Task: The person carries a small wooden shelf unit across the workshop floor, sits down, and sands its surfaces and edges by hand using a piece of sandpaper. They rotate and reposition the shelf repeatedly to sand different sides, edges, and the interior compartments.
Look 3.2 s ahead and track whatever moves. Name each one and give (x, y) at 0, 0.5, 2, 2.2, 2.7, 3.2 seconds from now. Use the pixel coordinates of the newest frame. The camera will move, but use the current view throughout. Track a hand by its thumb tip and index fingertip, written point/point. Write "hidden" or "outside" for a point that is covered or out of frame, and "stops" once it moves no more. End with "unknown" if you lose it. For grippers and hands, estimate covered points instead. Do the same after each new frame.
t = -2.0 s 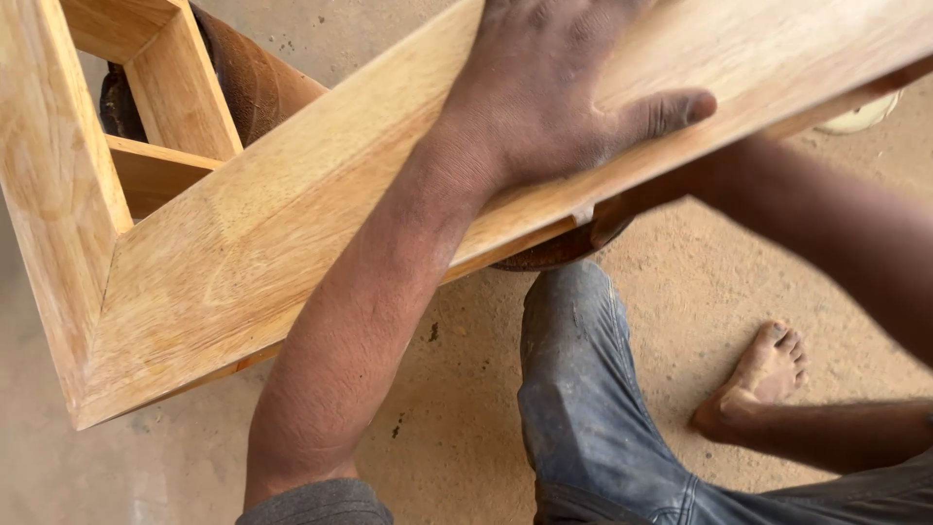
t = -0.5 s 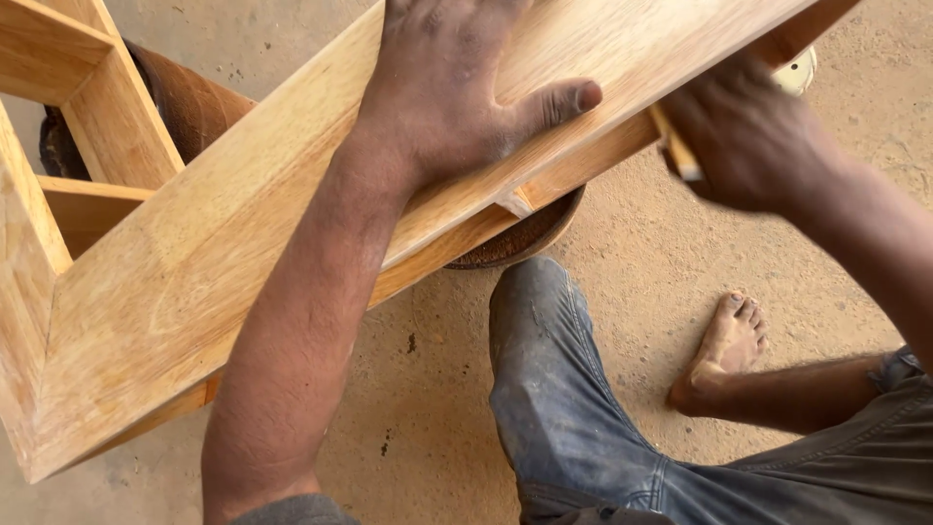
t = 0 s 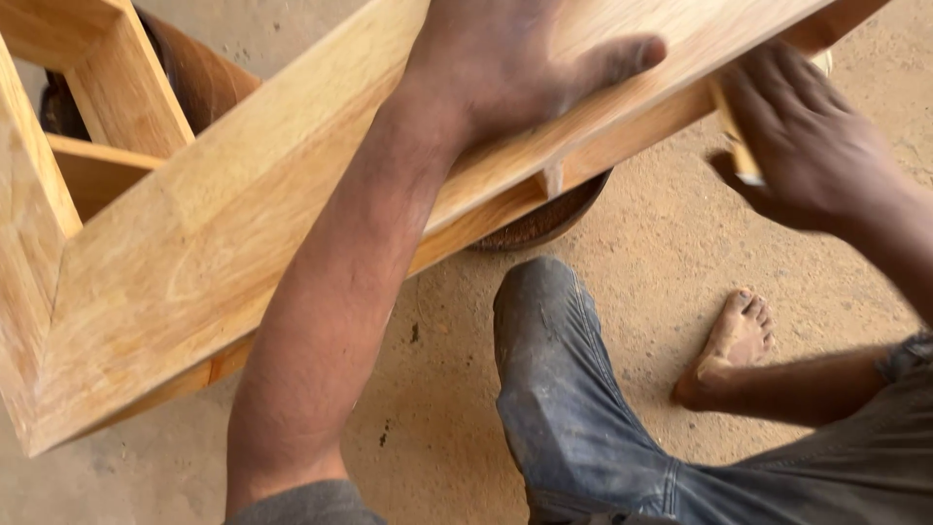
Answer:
folded yellow sandpaper: (738, 134) (726, 330) (666, 299) (516, 231) hidden hidden
left hand: (657, 67)/outside (689, 105)/outside (510, 330)/(486, 282) (308, 214)/(212, 134) (336, 189)/(237, 104) (349, 181)/(259, 112)
right hand: (713, 147)/(733, 62) (718, 386)/(717, 309) (682, 336)/(642, 279) (541, 243)/(498, 198) (435, 150)/(447, 115) (345, 248)/(328, 216)

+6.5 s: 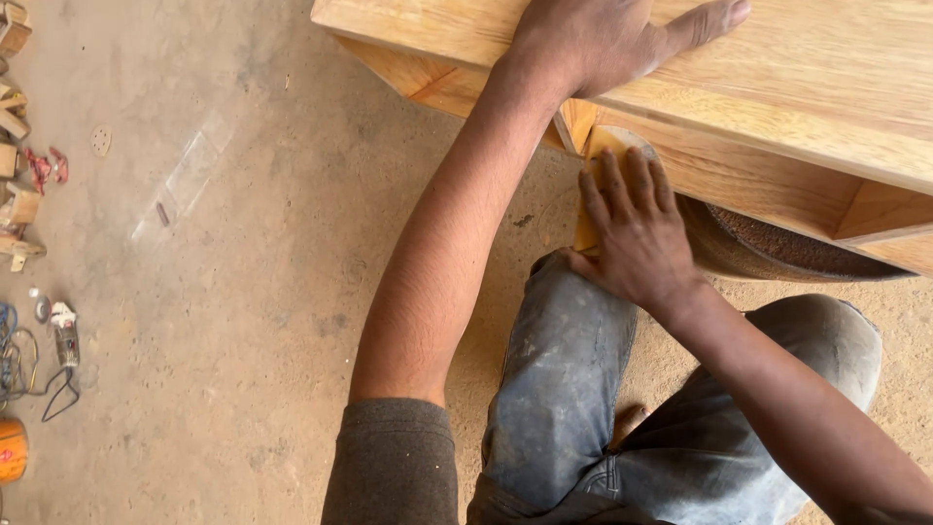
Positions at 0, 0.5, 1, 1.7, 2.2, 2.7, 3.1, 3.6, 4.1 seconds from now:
wooden shelf unit: (700, 88) (664, 86) (654, 61) (638, 23) (643, 28) (632, 30) (652, 27) (639, 31) (646, 37)
folded yellow sandpaper: (605, 187) (647, 182) (640, 211) hidden hidden hidden (447, 144) (475, 157) (454, 145)
left hand: (728, 37)/outside (727, 49)/(674, 44) unknown
right hand: (565, 255)/(590, 168) (642, 247)/(663, 187) (636, 254)/(647, 213) (572, 55)/(608, 28) (459, 125)/(478, 77) (524, 89)/(540, 82) (455, 162)/(468, 95) (466, 171)/(503, 94) (447, 163)/(464, 111)

